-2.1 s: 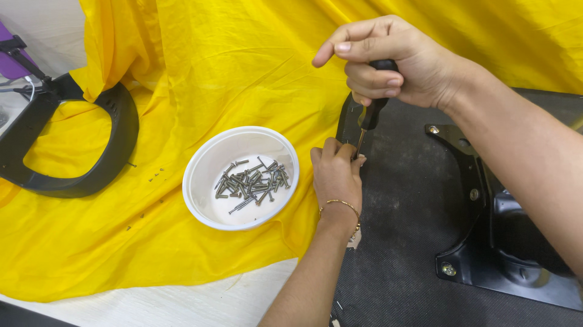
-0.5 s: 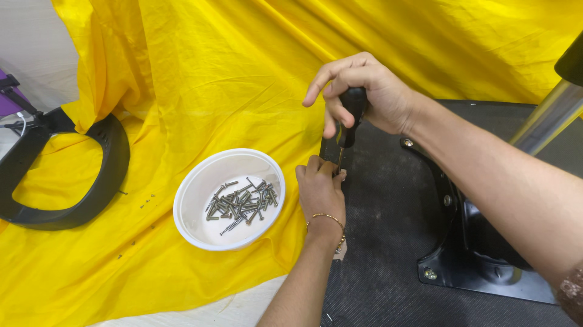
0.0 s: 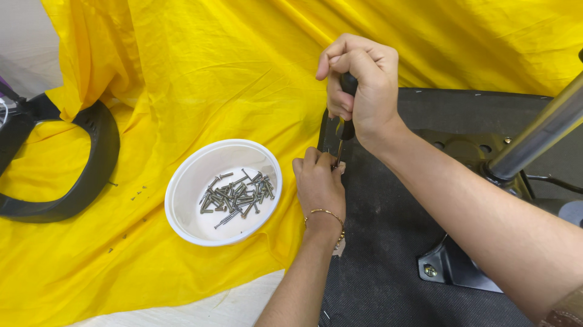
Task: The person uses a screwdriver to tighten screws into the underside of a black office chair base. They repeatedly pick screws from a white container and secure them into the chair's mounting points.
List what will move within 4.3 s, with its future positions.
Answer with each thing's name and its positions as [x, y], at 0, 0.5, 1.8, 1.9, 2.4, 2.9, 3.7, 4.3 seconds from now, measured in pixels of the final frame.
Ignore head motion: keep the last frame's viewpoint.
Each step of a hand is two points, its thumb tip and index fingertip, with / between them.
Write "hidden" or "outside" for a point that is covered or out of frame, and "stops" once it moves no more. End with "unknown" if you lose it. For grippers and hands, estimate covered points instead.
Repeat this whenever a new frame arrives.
black-handled screwdriver: [346, 120] [333, 115] [356, 113] [356, 113] [334, 113] [321, 100] [358, 118] [354, 113]
left hand: [341, 166]/[335, 162] [343, 168]/[335, 164] [340, 165]/[334, 161] [341, 165]/[334, 161] [351, 174]/[332, 155] [344, 174]/[330, 155] [347, 163]/[342, 157] [347, 161]/[341, 157]
right hand: [342, 59]/[330, 75] [326, 64]/[313, 80] [355, 55]/[349, 85] [354, 52]/[350, 85] [321, 58]/[323, 78] [317, 69]/[314, 97] [366, 122]/[352, 96] [367, 125]/[364, 83]

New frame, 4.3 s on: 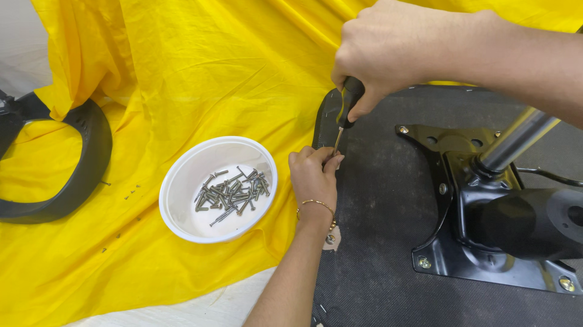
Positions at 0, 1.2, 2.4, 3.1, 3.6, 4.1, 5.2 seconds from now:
black-handled screwdriver: [347, 110] [356, 110] [344, 110] [336, 110] [345, 120] [333, 117] [348, 115]
left hand: [340, 158]/[335, 153] [337, 157]/[332, 153] [337, 165]/[327, 159] [339, 164]/[328, 159] [338, 166]/[328, 161] [339, 163]/[329, 162] [367, 124]/[356, 113]
right hand: [359, 121]/[356, 82] [360, 122]/[385, 82] [356, 110]/[339, 91] [347, 122]/[343, 85] [348, 122]/[386, 89] [346, 133]/[326, 106] [357, 122]/[366, 97]

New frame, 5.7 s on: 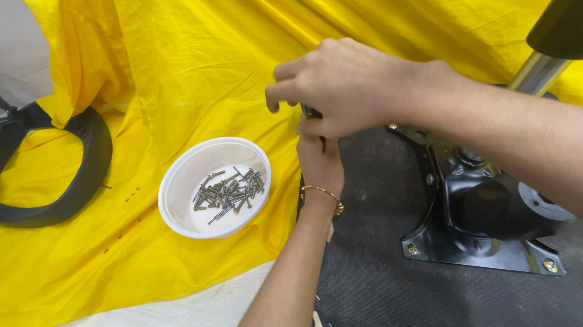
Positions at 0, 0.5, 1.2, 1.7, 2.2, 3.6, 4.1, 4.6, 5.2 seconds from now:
black-handled screwdriver: [312, 113] [319, 118] [324, 112] [319, 119] [311, 119] [320, 108] [318, 116] [331, 105] [316, 118]
left hand: [332, 119]/[325, 109] [344, 128]/[329, 120] [348, 176]/[297, 154] [349, 175]/[299, 154] [350, 174]/[299, 154] [342, 171]/[298, 153] [340, 171]/[299, 152] [336, 171]/[314, 152] [318, 159]/[315, 153]
right hand: [311, 123]/[289, 103] [280, 65]/[314, 106] [319, 39]/[317, 84] [295, 64]/[317, 103] [287, 61]/[299, 105] [314, 32]/[316, 80] [333, 25]/[321, 76] [336, 33]/[331, 75] [287, 84]/[312, 109]

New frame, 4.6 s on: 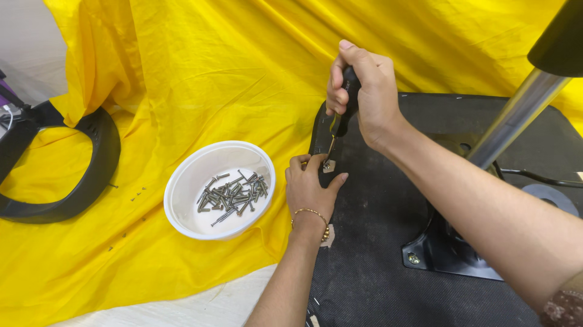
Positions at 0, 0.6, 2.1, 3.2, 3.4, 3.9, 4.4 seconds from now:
black-handled screwdriver: [343, 113] [327, 126] [327, 119] [281, 133] [288, 139] [330, 101] [333, 99]
left hand: [345, 179]/[323, 159] [327, 166]/[324, 160] [328, 176]/[325, 163] [341, 169]/[336, 164] [338, 171]/[332, 168] [331, 172]/[314, 163] [333, 167]/[318, 159]
right hand: [349, 41]/[343, 82] [299, 92]/[323, 117] [309, 76]/[329, 96] [253, 112]/[268, 142] [261, 114]/[274, 147] [316, 64]/[307, 108] [316, 63]/[303, 109]

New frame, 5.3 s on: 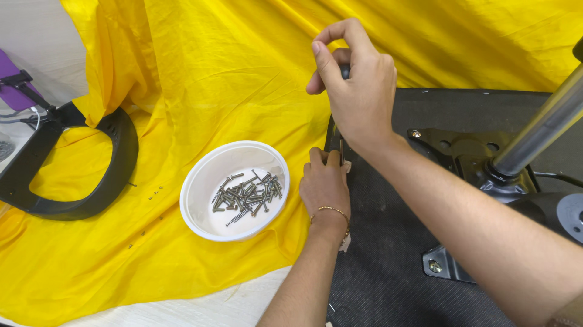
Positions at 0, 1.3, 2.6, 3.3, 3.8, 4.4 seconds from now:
black-handled screwdriver: [340, 118] [326, 116] [342, 115] [348, 116] [346, 117] [334, 126]
right hand: [315, 49]/[321, 57] [297, 70]/[290, 73] [310, 65]/[314, 101] [323, 57]/[336, 91] [321, 44]/[333, 95] [309, 50]/[319, 100]

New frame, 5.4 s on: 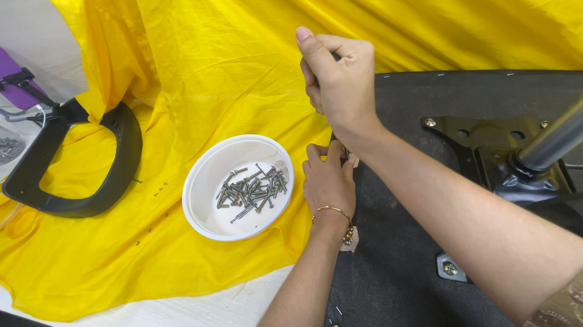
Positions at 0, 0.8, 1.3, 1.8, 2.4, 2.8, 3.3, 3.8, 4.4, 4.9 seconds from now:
black-handled screwdriver: [333, 114] [362, 106] [354, 112] [322, 123] [341, 115] [332, 78] [342, 81] [339, 113] [336, 118] [362, 104]
right hand: [304, 31]/[312, 83] [359, 21]/[369, 70] [338, 61]/[363, 86] [285, 87]/[304, 112] [320, 50]/[335, 89] [303, 70]/[312, 104] [317, 62]/[316, 98] [312, 41]/[301, 96] [322, 40]/[332, 96] [371, 9]/[370, 62]

